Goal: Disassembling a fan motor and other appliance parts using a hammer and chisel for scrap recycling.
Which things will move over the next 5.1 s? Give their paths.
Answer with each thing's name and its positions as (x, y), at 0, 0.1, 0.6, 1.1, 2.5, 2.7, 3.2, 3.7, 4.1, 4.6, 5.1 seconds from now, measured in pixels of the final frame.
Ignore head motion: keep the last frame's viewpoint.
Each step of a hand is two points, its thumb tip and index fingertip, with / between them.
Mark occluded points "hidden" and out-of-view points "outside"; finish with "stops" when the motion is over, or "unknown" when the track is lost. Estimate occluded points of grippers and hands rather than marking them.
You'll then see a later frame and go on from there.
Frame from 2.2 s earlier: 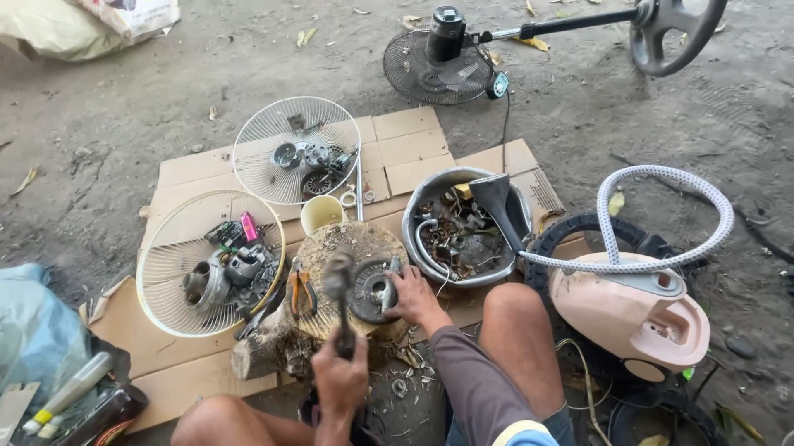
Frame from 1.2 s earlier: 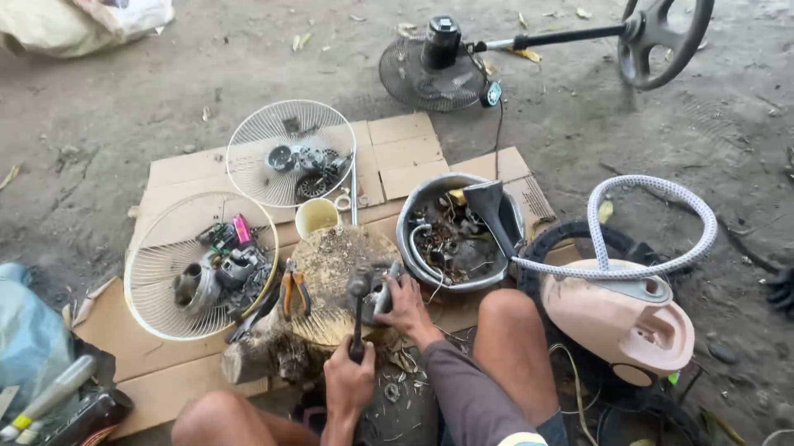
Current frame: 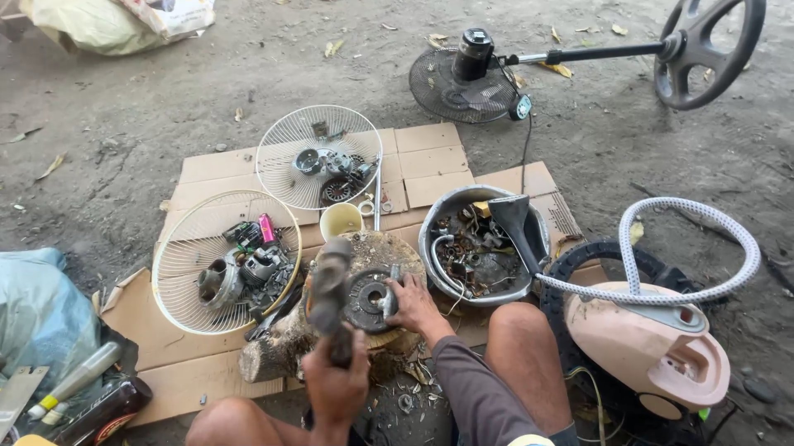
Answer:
hammer with black handle: (333, 304) (252, 355) (356, 323) (364, 314) (355, 309) (203, 369) (363, 321) (366, 324) (223, 368) (358, 307) (354, 312)
left hand: (361, 339)/(362, 337) (337, 339)/(330, 333) (370, 350)/(373, 357) (372, 358)/(368, 359) (371, 345)/(373, 353) (327, 339)/(315, 335) (374, 348)/(373, 352) (375, 356)/(377, 363) (300, 366)/(241, 358) (375, 340)/(372, 338) (369, 340)/(369, 354)

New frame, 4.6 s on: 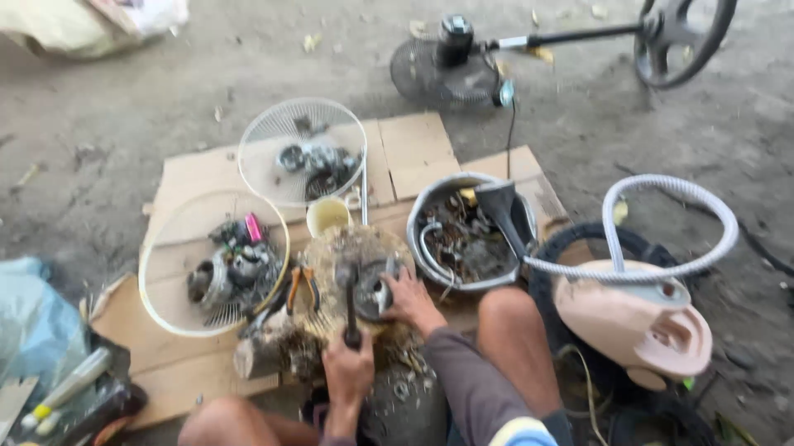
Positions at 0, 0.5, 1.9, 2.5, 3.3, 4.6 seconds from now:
hammer with black handle: (350, 301) (345, 306) (304, 294) (347, 326) (340, 334) (340, 329)
silver metal pipe fitting: (386, 287) (389, 289) (393, 286) (404, 284) (379, 294) (378, 273)
round dark iron weight plate: (375, 290) (375, 290) (375, 290) (383, 277) (372, 270) (363, 280)
left hand: (368, 333)/(365, 331) (362, 333)/(361, 347) (351, 324)/(342, 315) (361, 358)/(362, 364) (355, 359)/(361, 364) (350, 363)/(353, 374)
right hand: (383, 319)/(383, 273) (384, 317)/(383, 274) (388, 315)/(386, 272) (392, 311)/(394, 268) (366, 314)/(376, 275) (378, 297)/(375, 254)

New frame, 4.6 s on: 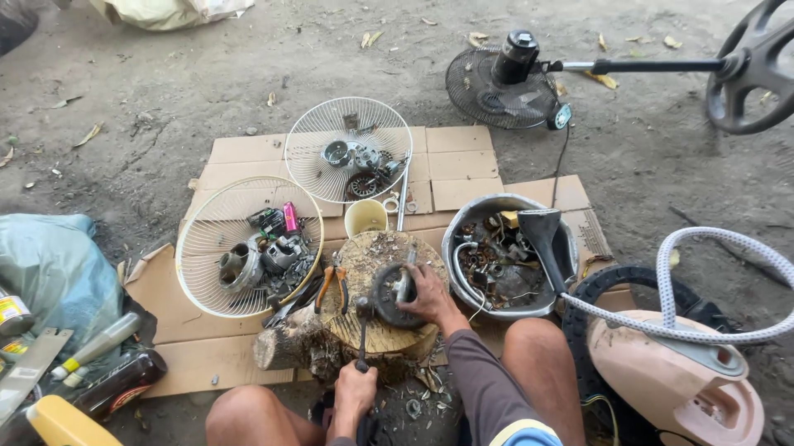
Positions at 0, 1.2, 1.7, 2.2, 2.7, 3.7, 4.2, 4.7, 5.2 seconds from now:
hammer with black handle: (362, 334) (364, 335) (366, 337) (372, 317) (397, 316) (389, 317) (404, 316) (351, 354) (401, 309)
silver metal pipe fitting: (406, 282) (420, 291) (419, 293) (417, 293) (420, 292) (433, 306) (432, 294) (429, 291) (434, 287)
left hand: (369, 371)/(371, 382) (372, 370)/(373, 379) (375, 364)/(373, 370) (381, 348)/(383, 349) (402, 347)/(403, 347) (399, 341)/(394, 334) (408, 348)/(409, 346) (401, 323)/(385, 302) (407, 345)/(409, 348)
right hand: (402, 307)/(404, 263) (411, 322)/(423, 269) (407, 319)/(421, 276) (413, 324)/(416, 280) (413, 325)/(417, 279) (424, 327)/(432, 280) (426, 322)/(432, 277) (425, 320)/(430, 276) (428, 316)/(437, 273)

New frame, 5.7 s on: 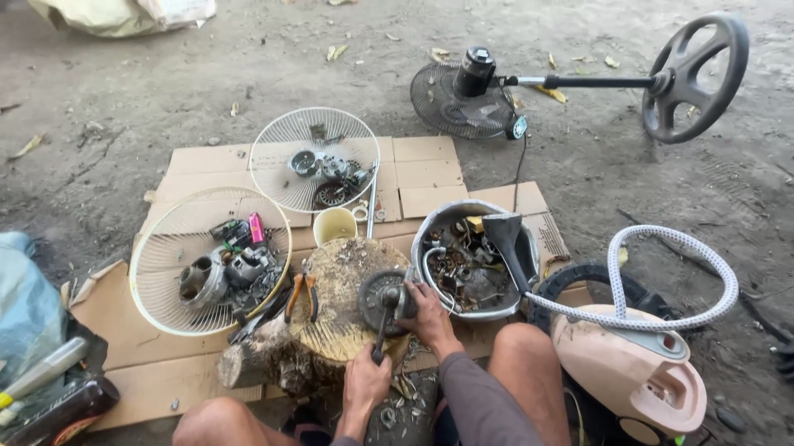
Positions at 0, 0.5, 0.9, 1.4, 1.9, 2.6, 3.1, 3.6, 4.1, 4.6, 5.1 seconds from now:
hammer with black handle: (383, 325) (310, 368) (374, 327) (362, 333) (358, 335) (353, 328) (352, 318) (360, 330) (356, 330) stops
silver metal pipe fitting: (404, 297) (401, 294) (400, 290) (398, 299) (387, 297) (382, 293) (382, 296) (397, 284) (382, 282) (396, 288) (403, 293)
left hand: (384, 357)/(383, 356) (376, 319)/(376, 329) (377, 365)/(375, 366) (365, 366)/(366, 375) (358, 369)/(362, 377) (360, 354)/(359, 355) (361, 337)/(355, 326) (361, 365)/(359, 368) (359, 362)/(357, 361) stops
right hand: (402, 324)/(406, 279) (396, 320)/(403, 277) (400, 319)/(405, 279) (400, 322)/(400, 277) (382, 323)/(388, 278) (380, 318)/(384, 275) (378, 324)/(379, 280) (388, 308)/(403, 267) (397, 314)/(393, 265) (435, 267)/(401, 272) (420, 272)/(395, 292)

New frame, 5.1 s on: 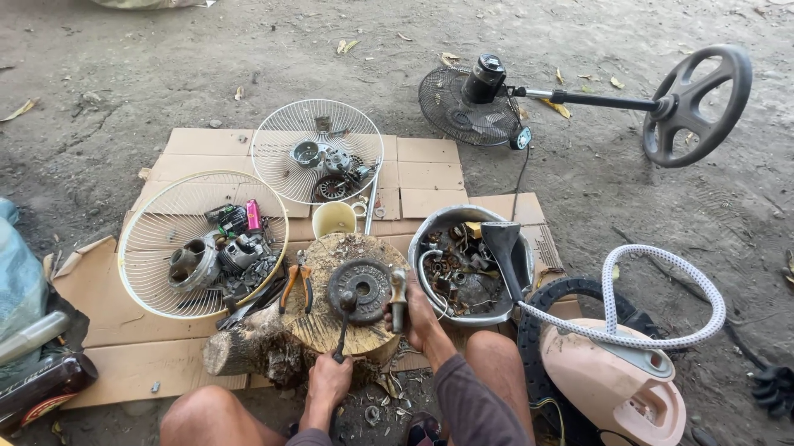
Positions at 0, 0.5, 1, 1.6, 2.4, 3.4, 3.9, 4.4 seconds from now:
hammer with black handle: (344, 327) (344, 329) (349, 332) (327, 339) (371, 312) (360, 292) (364, 320) (357, 314)
silver metal pipe fitting: (398, 295) (388, 296) (389, 292) (386, 298) (389, 298) (379, 299) stops
left hand: (345, 358)/(342, 357) (346, 359)/(345, 361) (350, 363)/(347, 362) (345, 366)/(340, 352) (372, 346)/(361, 317) (364, 338)/(350, 315) (360, 351)/(354, 341) (358, 353)/(356, 349)
right hand: (416, 275)/(390, 293) (389, 319)/(395, 301) (396, 305)/(398, 293) (397, 315)/(401, 314) (395, 327)/(405, 310) (383, 322)/(391, 326) (389, 328)/(398, 317) (389, 324)/(394, 327)

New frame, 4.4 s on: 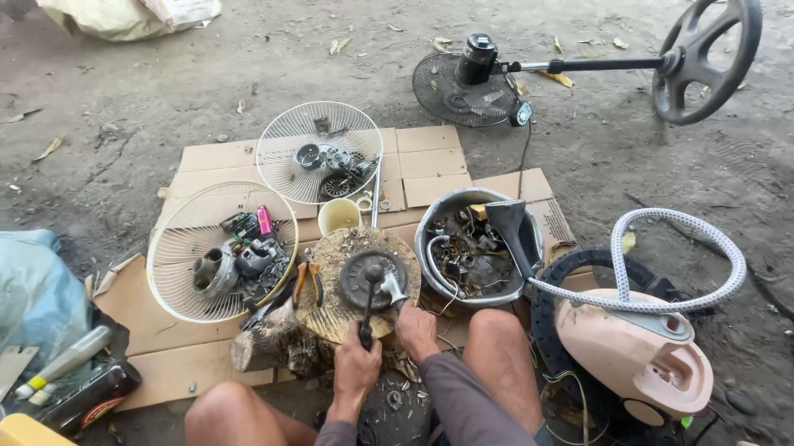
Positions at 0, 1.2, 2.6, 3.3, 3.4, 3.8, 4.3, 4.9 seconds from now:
hammer with black handle: (370, 304) (359, 311) (364, 320) (370, 311) (355, 310) (361, 314) (356, 316) (357, 296)
silver metal pipe fitting: (392, 290) (397, 279) (396, 290) (395, 287) (409, 278) (398, 280) stops
left hand: (373, 341)/(372, 337) (368, 352)/(358, 350) (373, 352)/(372, 359) (371, 338)/(365, 334) (363, 347)/(358, 347) (367, 348)/(360, 350) (366, 347)/(364, 349) (365, 342)/(351, 324)

